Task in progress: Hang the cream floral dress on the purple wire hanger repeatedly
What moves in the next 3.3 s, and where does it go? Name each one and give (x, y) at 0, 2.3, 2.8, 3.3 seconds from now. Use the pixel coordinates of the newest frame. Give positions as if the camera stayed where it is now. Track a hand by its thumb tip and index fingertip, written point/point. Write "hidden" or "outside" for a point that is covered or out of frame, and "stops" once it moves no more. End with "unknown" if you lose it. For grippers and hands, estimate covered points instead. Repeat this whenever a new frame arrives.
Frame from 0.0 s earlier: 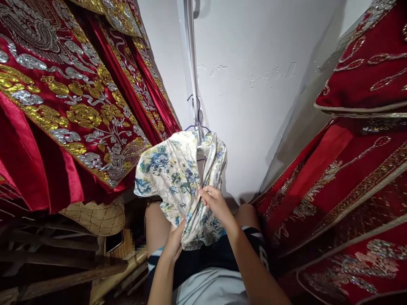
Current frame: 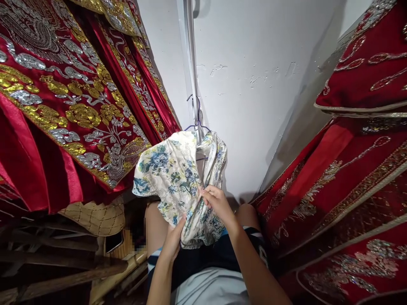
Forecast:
cream floral dress: (187, 185) (217, 188) (219, 201) (200, 193)
right hand: (201, 190)/(205, 199) (223, 182)/(218, 189) (219, 176)/(219, 175) (227, 154)/(227, 156)

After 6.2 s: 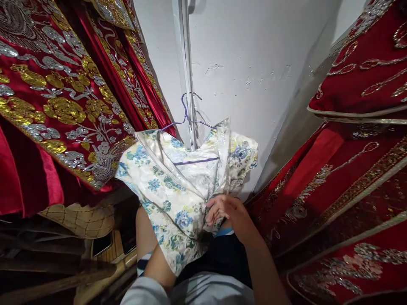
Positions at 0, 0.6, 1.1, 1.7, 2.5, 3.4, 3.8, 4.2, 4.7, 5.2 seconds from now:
cream floral dress: (184, 191) (176, 189) (174, 189) (176, 188) (193, 174) (187, 182) (193, 178) (201, 192) (200, 215) (186, 192)
right hand: (216, 203)/(207, 209) (198, 202)/(204, 213) (196, 203)/(198, 209) (205, 203)/(207, 207) (199, 185)/(197, 188) (193, 160)/(194, 166) (197, 186)/(196, 192) (207, 197)/(210, 200) (197, 200)/(194, 196) (208, 158)/(208, 160)

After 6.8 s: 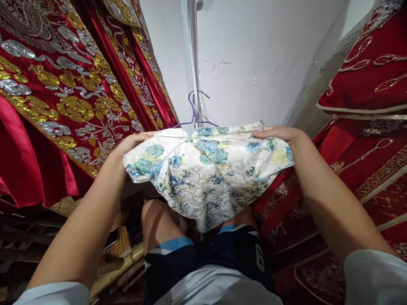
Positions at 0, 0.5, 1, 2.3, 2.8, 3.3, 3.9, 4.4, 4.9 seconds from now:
cream floral dress: (205, 169) (203, 174) (201, 179) (171, 218) (195, 168) (200, 176) (192, 177) (192, 173) (194, 176)
purple wire hanger: (196, 125) (195, 126) (195, 127) hidden (201, 123) (198, 135) stops

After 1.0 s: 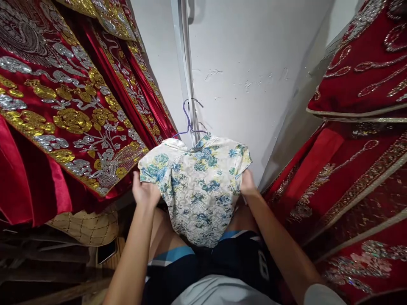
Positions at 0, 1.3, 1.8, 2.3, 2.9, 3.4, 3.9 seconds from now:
cream floral dress: (198, 185) (168, 227) (192, 173) (197, 182) (189, 183) (189, 179) (191, 182)
purple wire hanger: (191, 133) hidden (196, 129) (194, 141) stops
right hand: (237, 159)/(228, 158) (237, 168)/(235, 173) (245, 141)/(243, 148) (248, 149)/(247, 153) (204, 198)/(206, 205) (199, 206)/(194, 213) (206, 137)/(201, 140)

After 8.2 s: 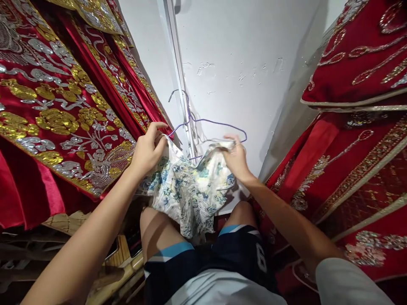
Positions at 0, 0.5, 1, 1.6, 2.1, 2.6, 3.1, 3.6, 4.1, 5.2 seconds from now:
cream floral dress: (191, 186) (202, 178) (192, 182) (187, 222) (175, 175) (183, 188) (183, 183) (193, 174) (193, 183) (208, 179)
purple wire hanger: (196, 136) (191, 130) (190, 130) hidden hidden (178, 144) stops
left hand: (165, 139)/(168, 130) (153, 145)/(158, 145) (125, 153)/(143, 146) unknown
right hand: (218, 148)/(222, 139) (238, 144)/(232, 145) (236, 147)/(227, 152) (215, 213)/(202, 171) (224, 185)/(215, 172) (200, 203)/(206, 209) (198, 195)/(202, 204) (192, 189)/(192, 197) (191, 144)/(190, 151) (217, 206)/(222, 215)

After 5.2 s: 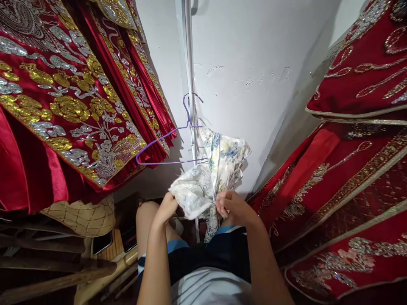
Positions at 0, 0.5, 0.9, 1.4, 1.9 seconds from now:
cream floral dress: (210, 178) (203, 215) (199, 202) (189, 190) (200, 186)
purple wire hanger: (188, 142) (188, 142) (188, 142) (188, 142) (196, 136)
left hand: (187, 192)/(185, 191) (201, 186)/(204, 184) (188, 213)/(179, 221) (154, 173)/(156, 177) (170, 150)/(171, 142)
right hand: (217, 205)/(222, 214) (199, 193)/(194, 194) (210, 164)/(205, 166) (213, 157)/(218, 162) (236, 148)/(243, 128)

